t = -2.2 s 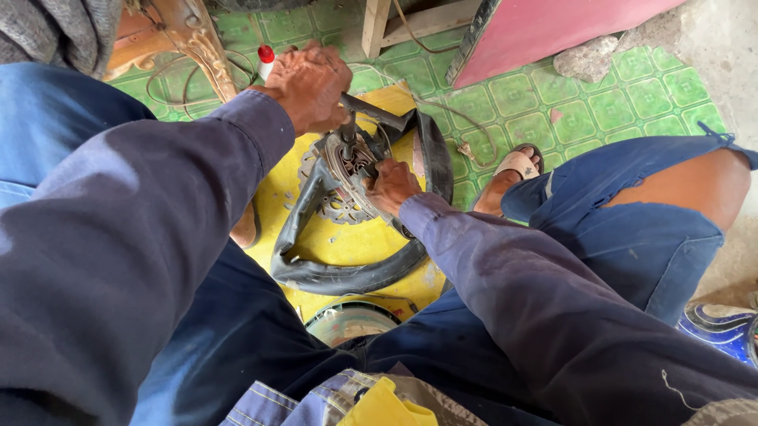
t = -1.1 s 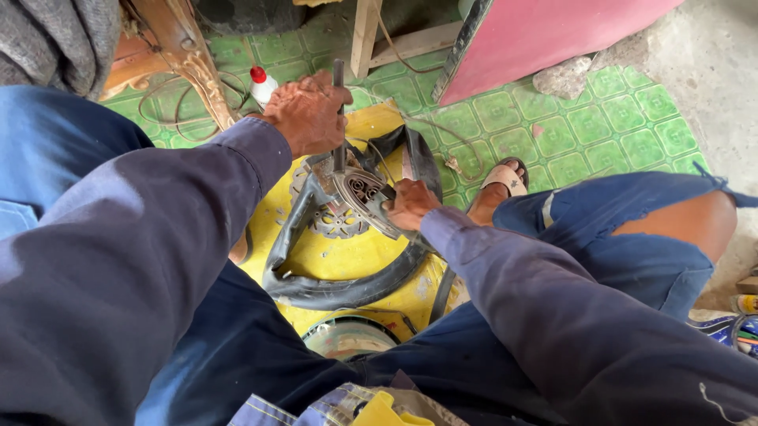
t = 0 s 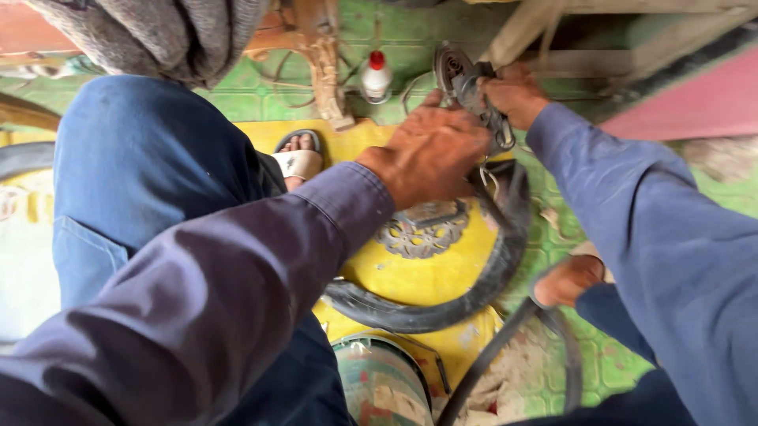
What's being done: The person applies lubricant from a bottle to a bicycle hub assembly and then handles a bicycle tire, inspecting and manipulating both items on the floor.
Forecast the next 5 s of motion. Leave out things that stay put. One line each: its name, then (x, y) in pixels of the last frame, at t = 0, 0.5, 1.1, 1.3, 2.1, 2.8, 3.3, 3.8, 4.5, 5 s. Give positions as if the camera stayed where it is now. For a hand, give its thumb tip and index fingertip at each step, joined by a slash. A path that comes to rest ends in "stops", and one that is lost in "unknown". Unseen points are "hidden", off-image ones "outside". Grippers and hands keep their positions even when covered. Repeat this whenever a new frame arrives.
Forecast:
old electric clothes iron: (473, 95) (449, 102) (462, 106) stops
black rubber inner tube: (432, 317) (432, 317) (432, 317) (432, 317) (411, 296) (423, 290) (429, 302) (513, 263) (560, 301) (537, 292)
metal T-handle of screw press: (483, 193) (480, 162) (457, 183) (454, 148) (453, 140) stops
thin grey metal sheet: (429, 213) (429, 213) (429, 213) (429, 213) (429, 213) (429, 213) (437, 219) (505, 253) (536, 244) (537, 251)
left hand: (465, 187)/(469, 157) (453, 170)/(459, 151) (472, 157)/(457, 139) (459, 130)/(445, 134) (388, 219)/(369, 177) (391, 206)/(384, 195) (398, 219)/(392, 211) (436, 236)/(431, 226) (445, 266)/(425, 216) (463, 265)/(449, 245)
right hand: (479, 80)/(485, 92) (463, 100)/(469, 97) (500, 111)/(503, 109) (464, 173)/(471, 145) (462, 195)/(457, 168) (478, 197)/(468, 189) (495, 224)/(484, 215) (574, 257)/(558, 252) (602, 241)/(568, 217) (576, 234)/(566, 228)

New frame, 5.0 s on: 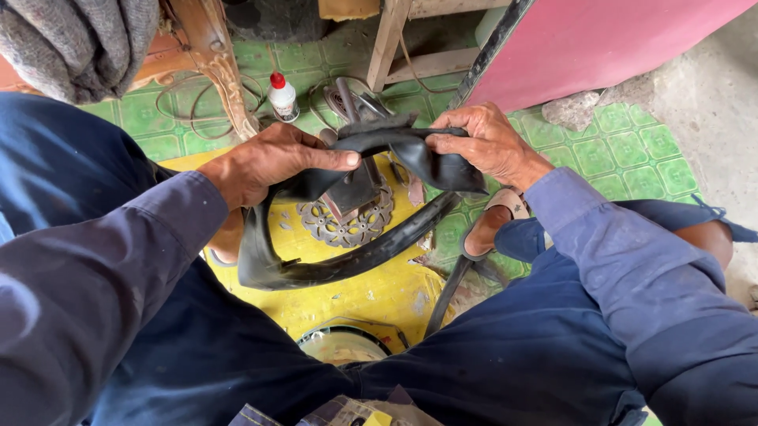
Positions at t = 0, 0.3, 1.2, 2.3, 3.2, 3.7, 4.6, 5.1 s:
black rubber inner tube: (379, 142) (370, 129) (364, 137) (332, 180) (343, 170) (342, 201) (350, 194) (386, 189)
thin grey metal sheet: (379, 123) (370, 114) (367, 112) (355, 120) (404, 95) (412, 117) hidden hidden
left hand: (349, 167)/(344, 169) (347, 161)/(330, 157) (345, 153)/(335, 156) (365, 170)/(360, 160) (344, 194)/(334, 179) (331, 240)/(334, 221) (336, 229)/(338, 206) (339, 220)/(337, 178)
right hand: (433, 144)/(427, 144) (410, 138)/(407, 148) (405, 138)/(407, 129) (376, 141)/(388, 132) (446, 80)/(450, 82) (429, 121)/(433, 121) (395, 171)/(381, 181) (441, 194)/(432, 175)

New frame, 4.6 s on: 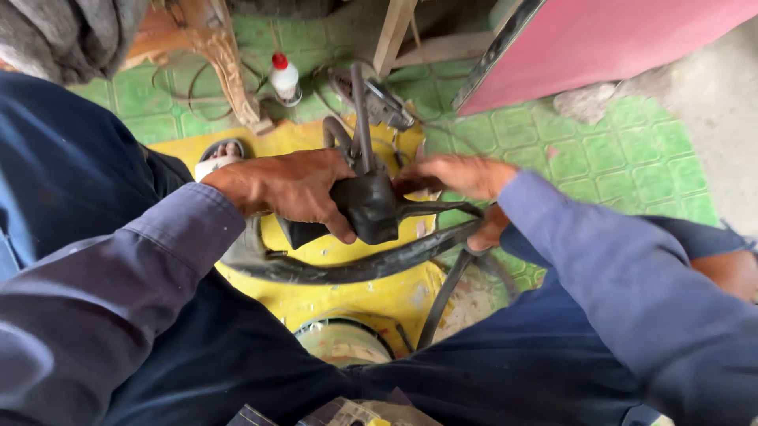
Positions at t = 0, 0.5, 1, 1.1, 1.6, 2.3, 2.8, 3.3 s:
black rubber inner tube: (370, 205) (407, 201) (527, 184) (576, 153) (659, 99) (713, 132) outside outside
left hand: (355, 241)/(357, 215) (360, 236)/(357, 189) (458, 263)/(461, 177) (483, 214)/(470, 138) (565, 190)/(546, 152) (611, 170)/(603, 129) (710, 105)/(736, 64) outside
right hand: (415, 176)/(400, 184) (467, 209)/(457, 187) (612, 154)/(588, 165) (651, 118)/(614, 128) (726, 74)/(689, 85) outside outside outside

